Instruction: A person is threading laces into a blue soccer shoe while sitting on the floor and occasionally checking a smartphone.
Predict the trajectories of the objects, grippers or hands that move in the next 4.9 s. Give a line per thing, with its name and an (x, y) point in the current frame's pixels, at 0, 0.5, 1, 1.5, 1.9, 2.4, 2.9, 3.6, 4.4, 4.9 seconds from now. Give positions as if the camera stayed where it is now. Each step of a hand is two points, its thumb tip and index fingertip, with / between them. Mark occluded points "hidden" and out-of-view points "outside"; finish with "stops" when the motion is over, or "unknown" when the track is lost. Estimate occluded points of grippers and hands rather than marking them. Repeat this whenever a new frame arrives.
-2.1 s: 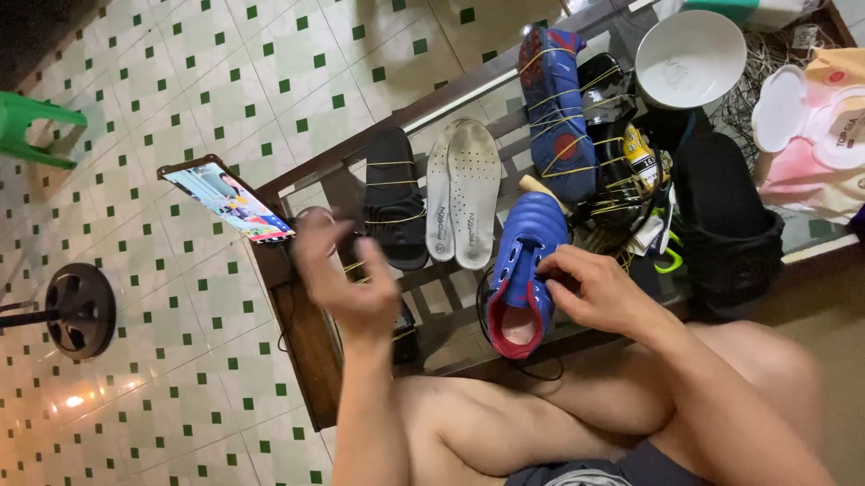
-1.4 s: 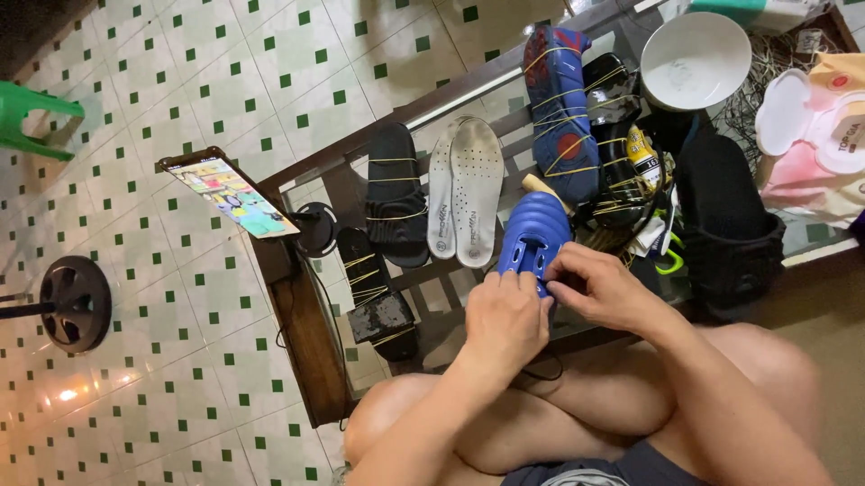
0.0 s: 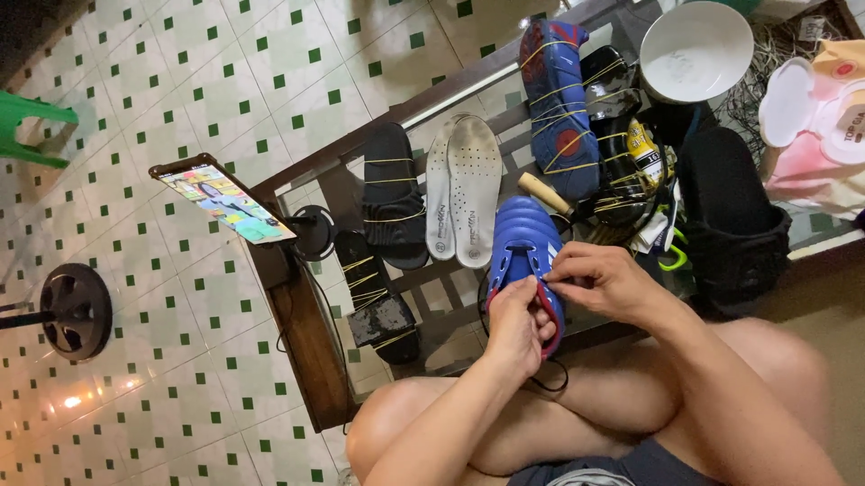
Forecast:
blue soccer shoe with red lining: (524, 267) (536, 266) (537, 264) (534, 263) (534, 260) (535, 261) (546, 253) (573, 249) (619, 213) (625, 208)
black shoelace: (547, 386) (546, 388) (545, 387) (543, 383) (542, 383) (542, 385) (543, 382) (538, 382) (510, 363) (511, 366)
left hand: (533, 277)/(537, 283) (542, 288)/(550, 295) (552, 287)/(553, 297) (546, 283)/(556, 291) (544, 289)/(549, 297) (541, 281)/(533, 287) (572, 312)/(565, 279) (570, 387)/(577, 351) (275, 267)/(236, 273) (304, 232)/(248, 252)
right hand: (550, 280)/(548, 285) (551, 334)/(537, 275) (573, 313)/(551, 274) (561, 300)/(557, 262) (566, 301)/(556, 269) (563, 295)/(563, 269) (589, 283)/(588, 247) (626, 266)/(625, 231) (663, 239)/(658, 207) (667, 237)/(665, 203)

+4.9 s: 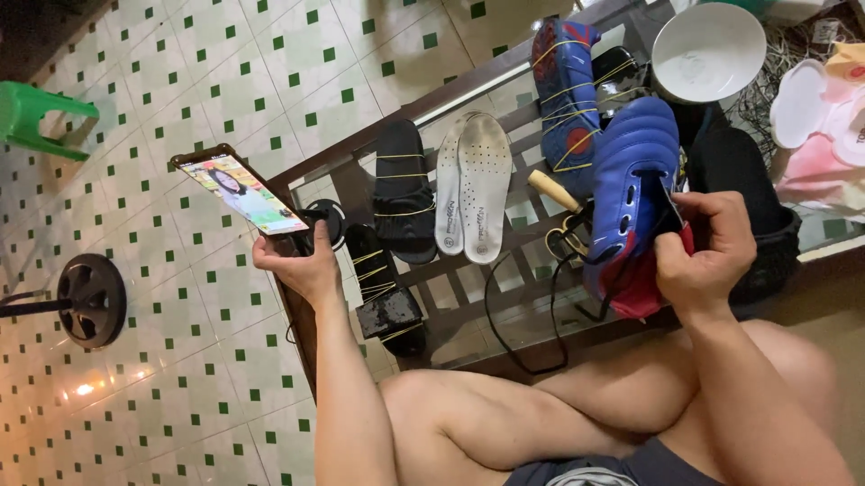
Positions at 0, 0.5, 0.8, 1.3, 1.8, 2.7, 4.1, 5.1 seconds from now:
blue soccer shoe with red lining: (637, 205) (635, 206) (635, 207) (633, 209) (575, 239) (581, 235) (563, 250) (561, 247)
black shoelace: (519, 359) (519, 359) (519, 359) (519, 359) (558, 361) (523, 358) (537, 367) (540, 365)
left hand: (318, 223)/(264, 241) (317, 223)/(269, 238) (316, 223)/(268, 237) (312, 224)/(250, 246) (556, 293)/(539, 265) (338, 240)/(287, 237) (552, 273)/(555, 247) (574, 270)/(557, 270)
right hand: (678, 235)/(677, 201) (678, 235)/(676, 202) (680, 234)/(676, 203) (674, 235)/(673, 204) (614, 264)/(606, 238) (613, 247)/(606, 227) (586, 250)/(578, 247) (588, 253)/(575, 253)

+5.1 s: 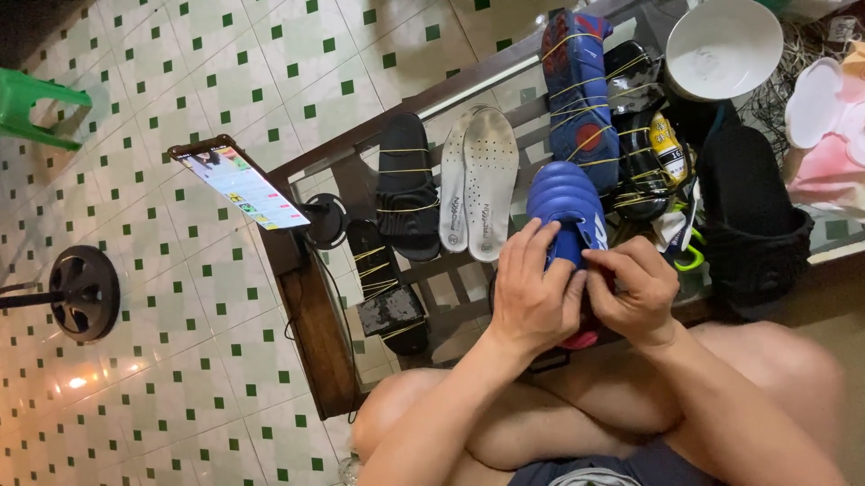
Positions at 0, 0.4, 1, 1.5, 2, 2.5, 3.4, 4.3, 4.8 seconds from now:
black shoelace: (546, 366) (494, 317) (512, 349) stops
left hand: (583, 269)/(565, 269) (603, 343)/(588, 334) (609, 475)/(626, 460) (298, 262)/(263, 262) (286, 237)/(267, 248) (269, 231)/(261, 240) (264, 235)/(262, 234) (272, 231)/(264, 237) (281, 237)/(270, 236)
right hand: (595, 252)/(583, 252) (601, 246)/(589, 236) (593, 251)/(585, 240) (593, 243)/(577, 240) (586, 243)/(573, 240) stops

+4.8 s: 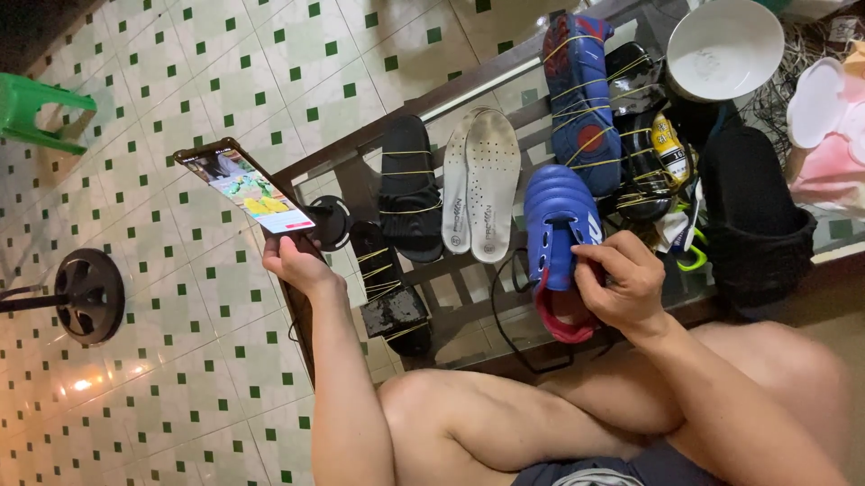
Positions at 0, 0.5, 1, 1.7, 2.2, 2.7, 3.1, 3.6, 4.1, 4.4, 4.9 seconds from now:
left hand: (283, 241)/(272, 240) (288, 244)/(268, 244) (278, 231)/(257, 209) (302, 233)/(257, 230) (242, 211)/(208, 211) (261, 170)/(198, 122) (260, 175)/(231, 144) (255, 178)/(233, 145) (211, 194)/(222, 137) (204, 200)/(210, 136) (267, 182)/(212, 143)

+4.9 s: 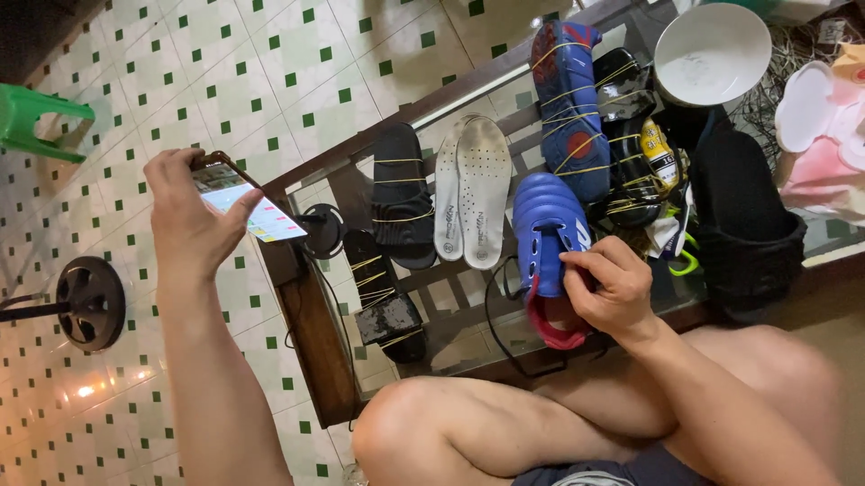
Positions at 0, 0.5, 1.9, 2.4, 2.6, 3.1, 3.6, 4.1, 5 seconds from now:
left hand: (255, 193)/(200, 156) (210, 192)/(202, 149) (111, 185)/(76, 144) (247, 189)/(210, 146) (246, 190)/(217, 153) (211, 209)/(209, 146) (190, 215)/(217, 147) (194, 217)/(206, 137) (478, 234)/(448, 215)

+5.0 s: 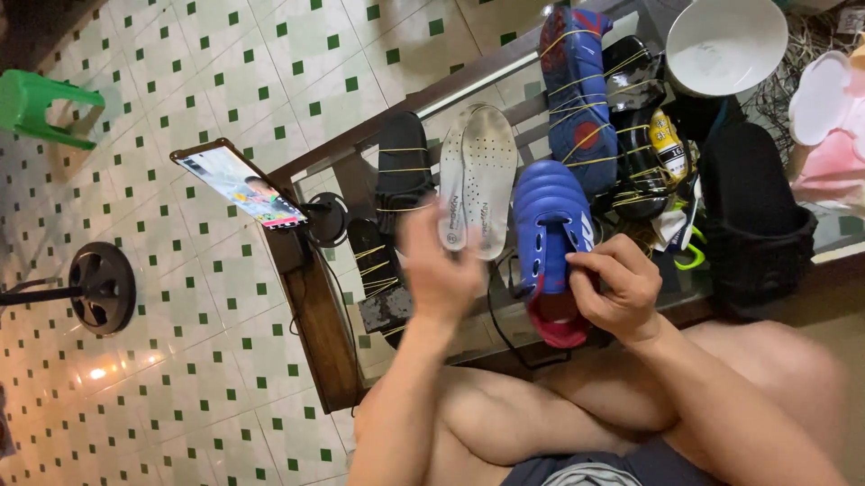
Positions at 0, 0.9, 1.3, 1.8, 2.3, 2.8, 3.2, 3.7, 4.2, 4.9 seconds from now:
blue soccer shoe with red lining: (554, 251) (548, 250) (551, 254) (548, 255) (549, 251) (551, 239) (545, 240) (539, 238) (539, 244) (553, 243)
black shoelace: (511, 350) (511, 350) (511, 350) (511, 350) (511, 350) (518, 358) (528, 360) (526, 363) (527, 364) (537, 364)
left hand: (483, 225)/(453, 206) (499, 249)/(484, 216) (322, 206)/(256, 205) (351, 200)/(287, 174) (540, 276)/(536, 226) (524, 271)/(550, 240) (529, 277)/(551, 242) (524, 276)/(542, 232) (522, 271)/(538, 234) (540, 273)/(559, 240)
right hand: (580, 253)/(568, 258) (574, 255)/(564, 258) (575, 257)/(567, 263) (571, 256)/(561, 263) (573, 258)/(564, 261) (589, 248)/(576, 253) (559, 260)/(546, 227) (567, 280)/(548, 243) (561, 272)/(548, 256) (582, 251)/(565, 242)

